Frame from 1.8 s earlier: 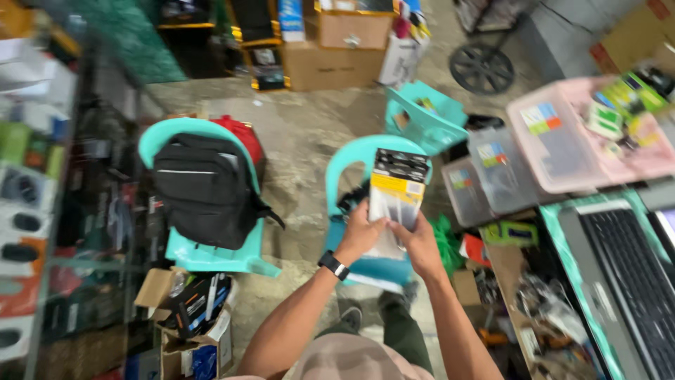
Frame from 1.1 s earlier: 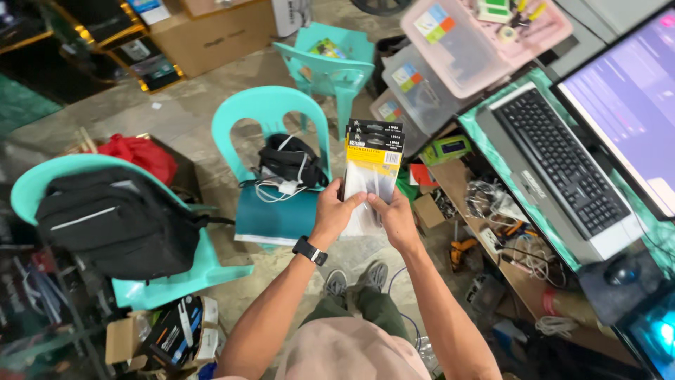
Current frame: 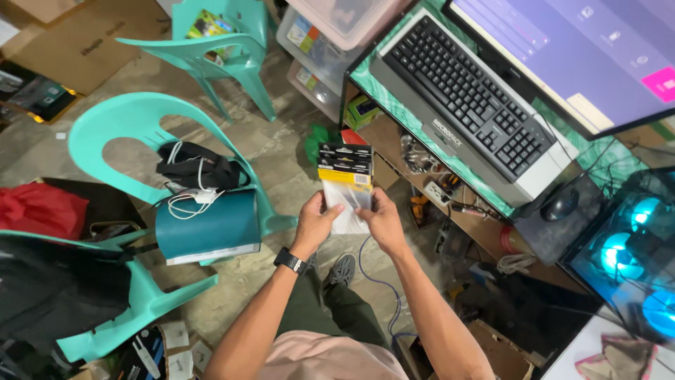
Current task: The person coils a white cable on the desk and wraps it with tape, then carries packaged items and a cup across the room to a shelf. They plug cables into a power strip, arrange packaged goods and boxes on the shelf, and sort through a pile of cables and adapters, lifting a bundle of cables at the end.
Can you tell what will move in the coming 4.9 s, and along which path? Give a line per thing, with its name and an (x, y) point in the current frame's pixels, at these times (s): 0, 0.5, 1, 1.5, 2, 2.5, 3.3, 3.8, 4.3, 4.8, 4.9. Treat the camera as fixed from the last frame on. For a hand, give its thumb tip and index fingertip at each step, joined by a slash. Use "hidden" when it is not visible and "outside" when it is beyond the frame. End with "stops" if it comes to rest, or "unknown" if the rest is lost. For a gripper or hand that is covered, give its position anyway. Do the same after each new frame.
stack of clear packets with yellow and black headers: (346, 185) (351, 187) (360, 185) (368, 189) (391, 160) (391, 149) (379, 142) (383, 154) (385, 121) (395, 127) (388, 140)
left hand: (343, 203)/(341, 189) (352, 203)/(350, 192) (350, 210)/(350, 196) (366, 191)/(368, 181) (382, 149)/(379, 144) (383, 146)/(381, 138) (376, 151)/(379, 143) (377, 156)/(387, 150) (362, 113)/(375, 102) stops
right hand: (355, 208)/(357, 195) (357, 201)/(359, 191) (365, 200)/(369, 190) (389, 199)/(387, 186) (393, 165)/(395, 157) (391, 151)/(394, 149) (381, 156)/(386, 144) (392, 146)/(386, 140) (389, 116)/(390, 102) (395, 121)/(404, 107) (388, 132)/(401, 118)

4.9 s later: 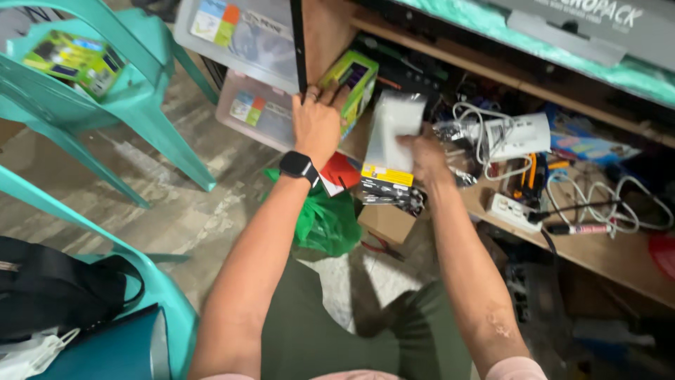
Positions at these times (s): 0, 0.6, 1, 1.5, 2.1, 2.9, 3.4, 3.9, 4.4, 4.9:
stack of clear packets with yellow and black headers: (392, 148) (399, 155) (384, 96) (374, 83) (378, 89) (401, 123) (451, 127) (443, 102) (418, 86) (406, 126)
left hand: (347, 113)/(350, 76) (381, 161)/(386, 121) (388, 97)/(378, 91) (394, 118)/(365, 98) (403, 134)/(371, 101) (402, 135)/(391, 112) (448, 129)/(422, 89) (405, 139)/(397, 121) (400, 147)/(393, 127) (366, 145)/(364, 129)
right hand: (389, 130)/(403, 108) (397, 117)/(385, 121) (405, 145)/(424, 113) (371, 153)/(382, 118) (397, 153)/(397, 129) (406, 144)/(409, 126) (451, 156)/(479, 125) (444, 110)/(480, 82) (418, 90)/(447, 67) (416, 146)/(426, 114)

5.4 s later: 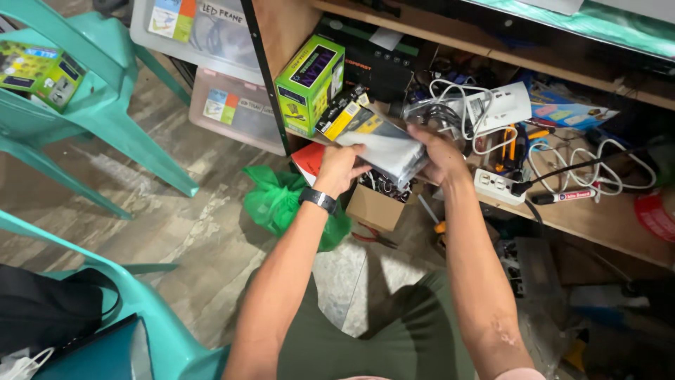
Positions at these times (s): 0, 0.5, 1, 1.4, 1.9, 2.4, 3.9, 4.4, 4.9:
stack of clear packets with yellow and black headers: (371, 135) (370, 127) (387, 129) (384, 111) (404, 101) (396, 96) (347, 90) (356, 108) (363, 112)
left hand: (367, 138)/(365, 128) (374, 138)/(369, 143) (377, 127)/(372, 123) (363, 92)/(354, 76) (409, 104)/(371, 53) (384, 114)/(362, 64) (379, 118)/(351, 106) (361, 115)/(337, 118) (359, 115)/(341, 114)
right hand: (410, 125)/(406, 121) (406, 126)/(414, 114) (408, 142)/(423, 120) (415, 133)/(426, 111) (377, 137)/(405, 118) (387, 128)/(431, 83) (377, 144)/(375, 112) (375, 137)/(382, 114) (393, 118)/(392, 102)

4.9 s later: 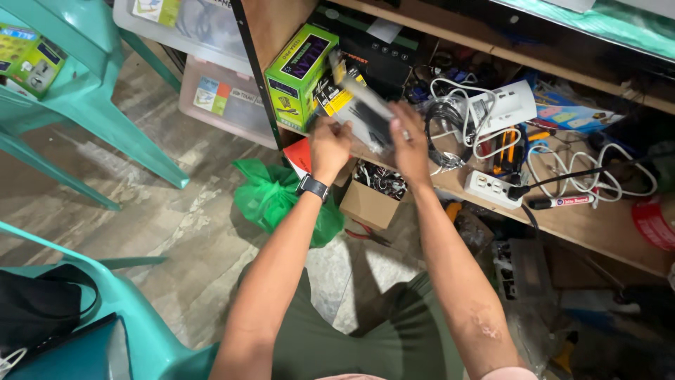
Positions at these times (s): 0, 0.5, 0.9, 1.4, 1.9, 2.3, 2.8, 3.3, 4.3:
stack of clear packets with yellow and black headers: (359, 108) (361, 111) (361, 108) (360, 111) (357, 113) (361, 112) (359, 115) (341, 114) (341, 114)
small black gadget with round white end: hidden hidden hidden hidden hidden hidden (434, 122) (479, 195) (477, 261)
left hand: (354, 111)/(336, 109) (351, 112)/(346, 115) (371, 151)/(389, 122) (390, 153)/(413, 126) (388, 154)/(408, 128) (392, 159)/(404, 127) (394, 159)/(403, 128) (421, 172)/(443, 127) (486, 258)/(483, 253)
right hand: (390, 115)/(389, 98) (387, 129)/(386, 123) (403, 127)/(399, 114) (415, 98)/(397, 80) (391, 104)/(412, 89) (391, 100)/(420, 81) (421, 120)/(448, 103) (459, 188)/(488, 185) (473, 268)/(485, 258)

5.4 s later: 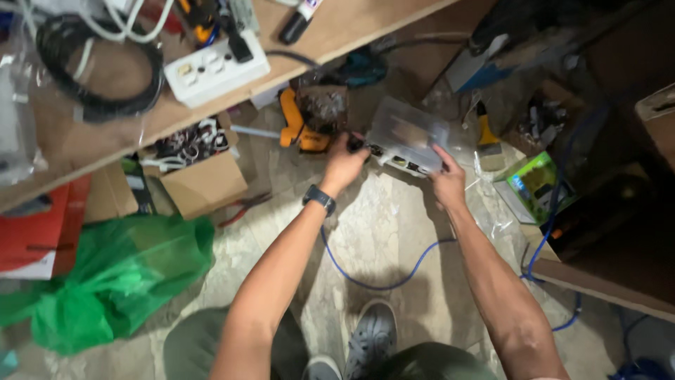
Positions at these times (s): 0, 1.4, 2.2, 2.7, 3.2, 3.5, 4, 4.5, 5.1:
clear plastic parts box with hinged lid: (407, 137) (381, 188) (396, 175) (366, 189) stops
small black gadget with round white end: (355, 145) (341, 189) (404, 190) (375, 154) (354, 73) (347, 67) hidden hidden hidden
coiled black cable in clear bag: (100, 61) (100, 61) (100, 61) (100, 61) (100, 61) (100, 61) (100, 61) (68, 54) (79, 71)
left hand: (370, 145)/(360, 136) (345, 176)/(353, 168) (382, 176)/(389, 165) (359, 148)/(364, 142) (336, 83)/(340, 56) (327, 88)/(330, 67) (194, 122)/(176, 81) (166, 117)/(122, 62) (142, 109)/(137, 80)
right hand: (424, 169)/(430, 134) (408, 206)/(407, 176) (390, 191)/(397, 186) (384, 149)/(384, 143) (360, 93)/(367, 47) (359, 78)/(354, 44) (239, 107)/(230, 92) (121, 37)/outside outside

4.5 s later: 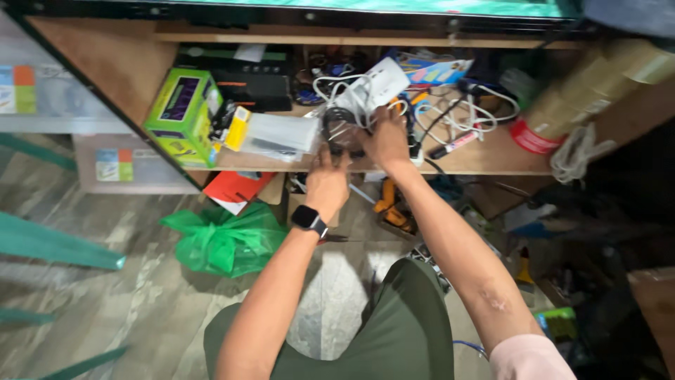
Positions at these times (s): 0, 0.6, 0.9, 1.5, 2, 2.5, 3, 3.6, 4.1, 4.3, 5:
white power strip with white cord: (378, 87) (372, 86) (369, 84) (365, 70) (345, 117) (330, 115) (267, 87) (274, 99) (275, 107) (263, 100) (274, 93)
coiled black cable in clear bag: (342, 130) (342, 138) (343, 141) (342, 139) (344, 155) (341, 146) (338, 135) stops
left hand: (349, 170)/(349, 139) (341, 161)/(349, 148) (337, 164)/(346, 151) (335, 164)/(343, 152) (349, 166)/(345, 141) (321, 136)/(336, 125) (274, 104)/(285, 90) (285, 125)/(305, 111) (292, 134)/(304, 125) (288, 125)/(298, 116) (286, 133)/(297, 126)
right hand: (353, 128)/(372, 111) (361, 80)/(398, 79) (336, 91)/(386, 75) (351, 58)/(373, 61) (349, 118)/(359, 104) (359, 141)/(379, 139) (368, 158)/(357, 152) (317, 169)/(323, 164) (355, 146)/(356, 144) (350, 155)/(344, 149) (333, 160)/(337, 158)

